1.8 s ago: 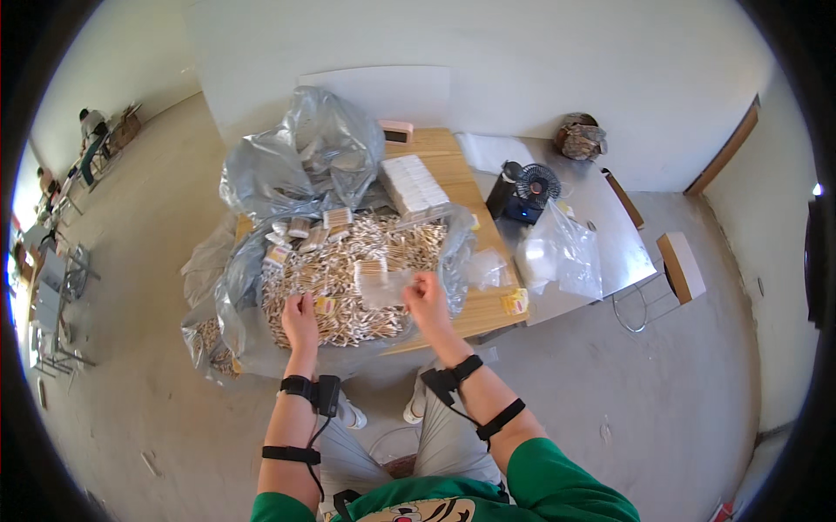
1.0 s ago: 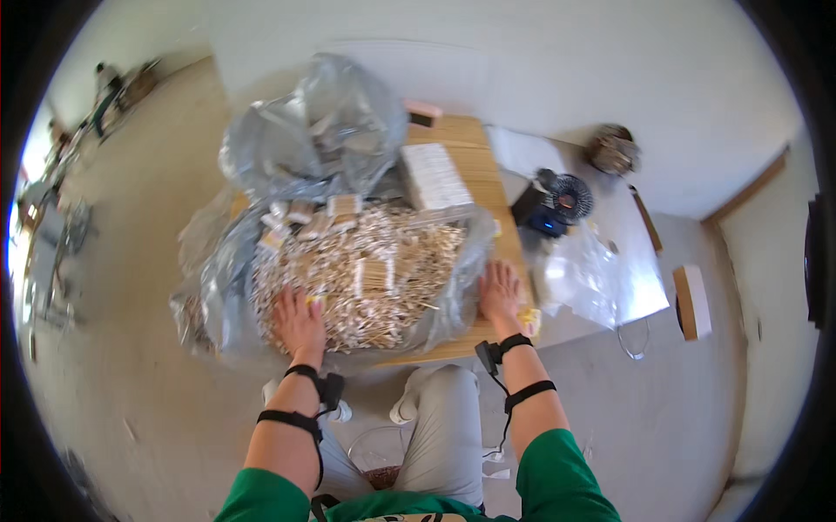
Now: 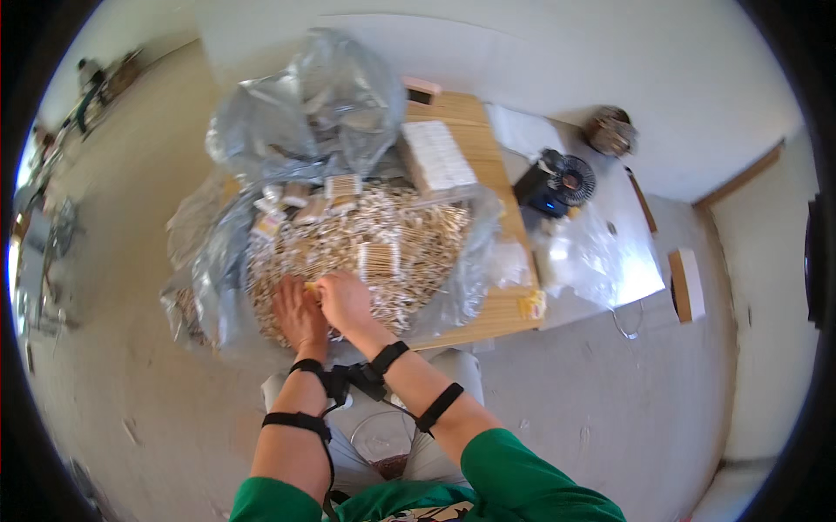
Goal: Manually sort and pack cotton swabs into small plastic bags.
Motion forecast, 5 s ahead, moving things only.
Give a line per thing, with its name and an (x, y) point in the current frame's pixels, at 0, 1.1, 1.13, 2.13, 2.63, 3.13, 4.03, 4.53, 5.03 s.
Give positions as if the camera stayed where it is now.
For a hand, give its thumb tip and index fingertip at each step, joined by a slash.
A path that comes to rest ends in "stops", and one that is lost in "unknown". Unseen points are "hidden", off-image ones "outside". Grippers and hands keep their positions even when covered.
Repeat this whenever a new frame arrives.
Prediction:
small clear plastic bag: (266, 226) (266, 226) (266, 226) (348, 239) (367, 280) (361, 340) (374, 345) (366, 335) (354, 313)
yellow paper label: (313, 286) (534, 306) stops
yellow paper label: (266, 226) (266, 226) (266, 226) (346, 239) (365, 279) hidden hidden hidden hidden
bundle of cotton swabs: (266, 226) (266, 226) (266, 226) (348, 239) (367, 280) (369, 302) (374, 348) (369, 338) (356, 316)
left hand: (311, 294)/(303, 279) (311, 293)/(300, 279) (308, 294)/(298, 281) (321, 291)/(308, 278) (338, 271)/(341, 281) (362, 316)/(360, 328) (376, 351)/(363, 350) (357, 327)/(343, 321) (335, 296)/(334, 300)
right hand: (326, 286)/(324, 284) (461, 267)/(461, 258) (432, 260)/(431, 251) (370, 247)/(368, 239) (405, 277)/(393, 273) (369, 337)/(369, 322) (394, 327)/(390, 319) (394, 310)/(392, 301) (375, 285)/(373, 278)

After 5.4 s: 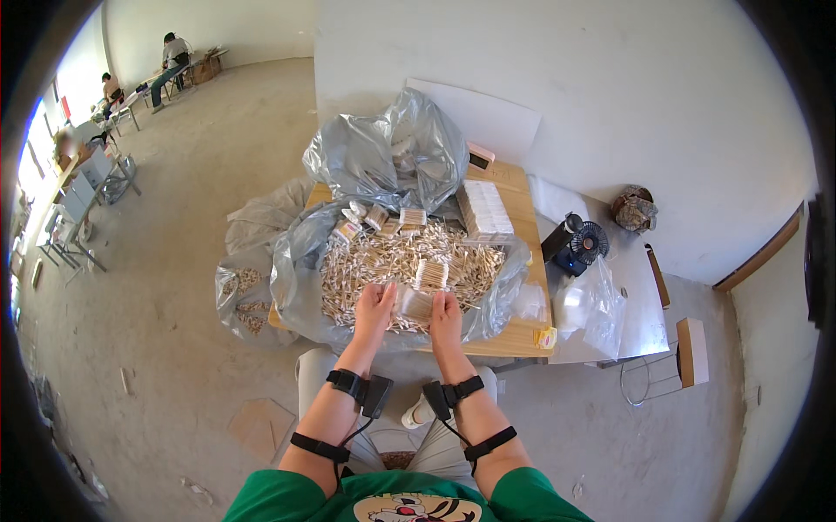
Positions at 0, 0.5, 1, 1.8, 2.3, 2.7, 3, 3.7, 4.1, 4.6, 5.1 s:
small clear plastic bag: (413, 304) (385, 295) (397, 293) (430, 309) (410, 314) (425, 321) (458, 320) (528, 297) stops
yellow paper label: (413, 305) (381, 297) (395, 294) (445, 304) (515, 329) (543, 335) stops
bundle of cotton swabs: (418, 304) (428, 287) (430, 280) stops
left hand: (392, 288)/(392, 299) (366, 278)/(358, 293) (388, 273)/(380, 281) (416, 289)/(407, 290) (392, 294)/(385, 305) (406, 301)/(401, 312) (439, 304)/(435, 314) (400, 303)/(400, 311) (368, 275)/(362, 276) (339, 246)/(328, 234) (336, 240)/(331, 247)
right hand: (437, 293)/(434, 298) (441, 280)/(442, 288) (428, 293)/(414, 292) (439, 312)/(434, 310) (511, 326)/(509, 320) (549, 341)/(547, 332) (547, 338)/(549, 329) (540, 298)/(550, 292) (509, 302)/(519, 291) (509, 302)/(515, 294) (516, 302)/(531, 292)

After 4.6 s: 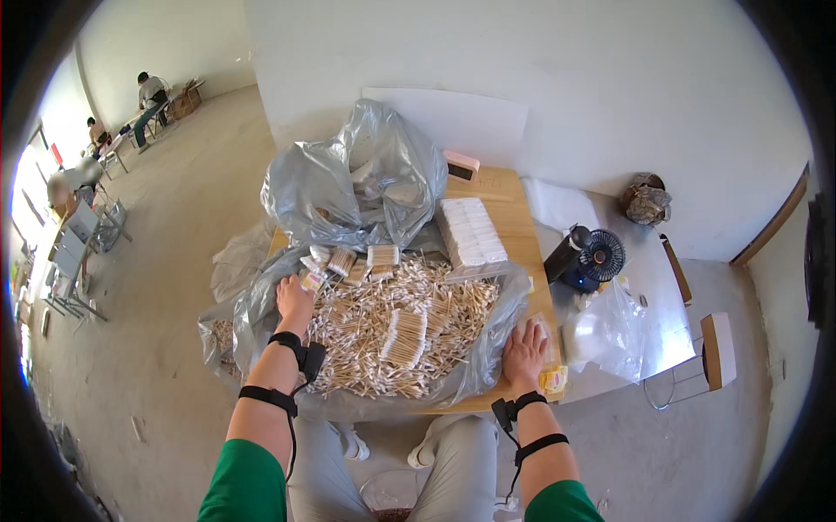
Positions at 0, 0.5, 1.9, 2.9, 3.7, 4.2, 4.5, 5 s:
small clear plastic bag: (312, 279) (309, 295) (374, 412) (381, 420) (366, 386) (374, 392) (383, 386) (375, 369)
yellow paper label: (312, 279) (309, 295) hidden hidden hidden (371, 398) (382, 390) (377, 374)
bundle of cotton swabs: (312, 279) (310, 294) (377, 407) (386, 410) (373, 380) (380, 384) (390, 379) (408, 363)
left hand: (311, 294)/(298, 281) (300, 293)/(297, 300) (369, 395)/(377, 408) (367, 418)/(359, 415) (363, 373)/(355, 376) (360, 366)/(351, 376) (362, 362)/(354, 373) (349, 349)/(342, 361)
right hand: (511, 338)/(518, 326) (519, 339)/(536, 326) (391, 423)/(382, 417) (410, 402)/(408, 393) (379, 362)/(377, 357) (398, 364)/(396, 372) (414, 356)/(409, 365) (425, 343)/(427, 356)

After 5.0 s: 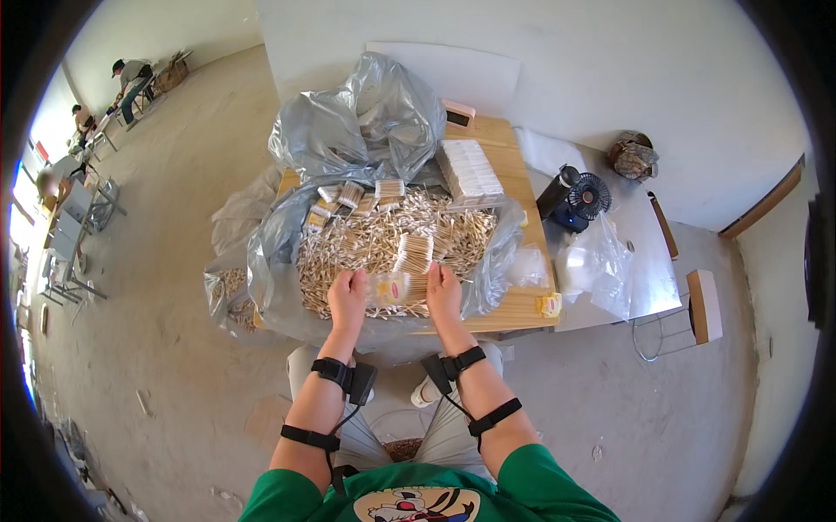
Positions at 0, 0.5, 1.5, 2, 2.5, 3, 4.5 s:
small clear plastic bag: (388, 288) (353, 281) (387, 267) (379, 285) (466, 301) (523, 263) (535, 268)
yellow paper label: (391, 290) (360, 282) (414, 269) (549, 303) stops
bundle of cotton swabs: (415, 287) (515, 256) (450, 238) stops
left hand: (362, 271)/(355, 285) (329, 263)/(324, 275) (367, 243)/(357, 253) (356, 257)/(355, 276) (453, 277)/(448, 289) (345, 273)/(332, 253) (353, 279)/(343, 257)
right hand: (432, 265)/(433, 279) (537, 244)/(530, 254) (418, 268)/(413, 270) (551, 304)/(556, 307) (474, 309)/(479, 294) (539, 269)/(551, 262) (389, 371)/(389, 369)

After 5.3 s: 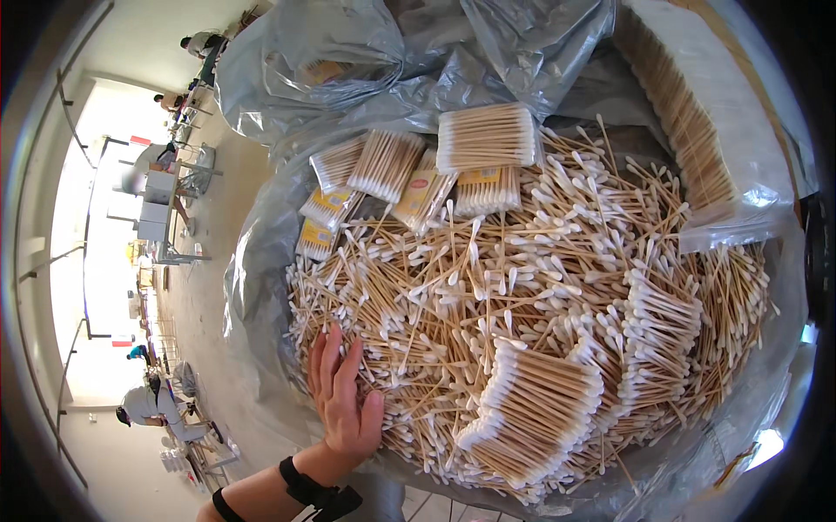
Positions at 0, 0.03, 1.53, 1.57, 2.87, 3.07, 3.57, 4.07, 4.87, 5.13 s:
left hand: (375, 391)/(355, 344) (375, 392)/(355, 345) (390, 366)/(374, 328) (392, 366)/(376, 328) (372, 331)/(365, 322) (335, 282)/(332, 264) unknown

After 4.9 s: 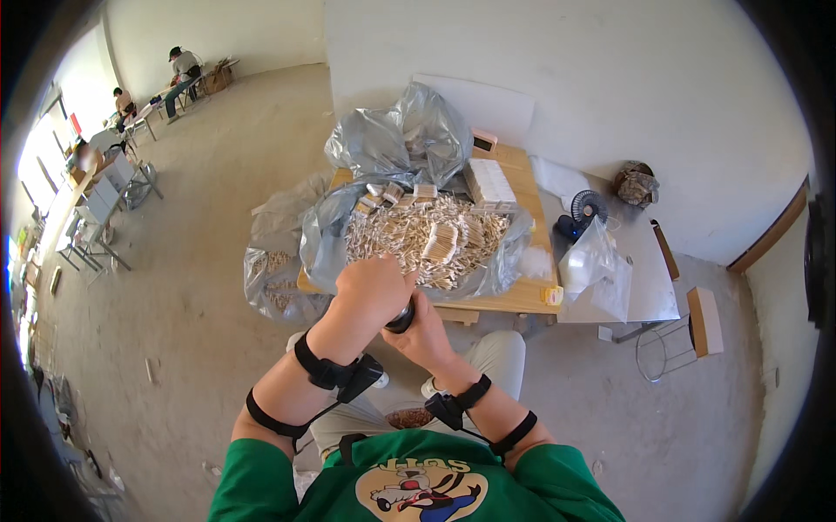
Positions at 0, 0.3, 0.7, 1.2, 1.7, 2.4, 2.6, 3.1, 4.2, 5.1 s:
black thermos bottle: (400, 317) (391, 315) (403, 315) (417, 306) (387, 302) (339, 210) (309, 168) outside outside outside
black thermos lid: (389, 299) (381, 297) (399, 298) (348, 283) (364, 315) (370, 315) (371, 315) stops
left hand: (416, 273)/(386, 277) (405, 265)/(378, 277) (403, 321)/(414, 277) (343, 266)/(350, 272) (365, 305)/(369, 308) unknown
right hand: (381, 328)/(404, 293) (377, 326)/(398, 295) (388, 328)/(410, 294) (403, 329)/(422, 281) (409, 343)/(393, 300) (439, 368)/(444, 350) (446, 398)/(450, 367) (481, 457)/(519, 429) (570, 490)/(625, 453) (611, 434)/(634, 376)

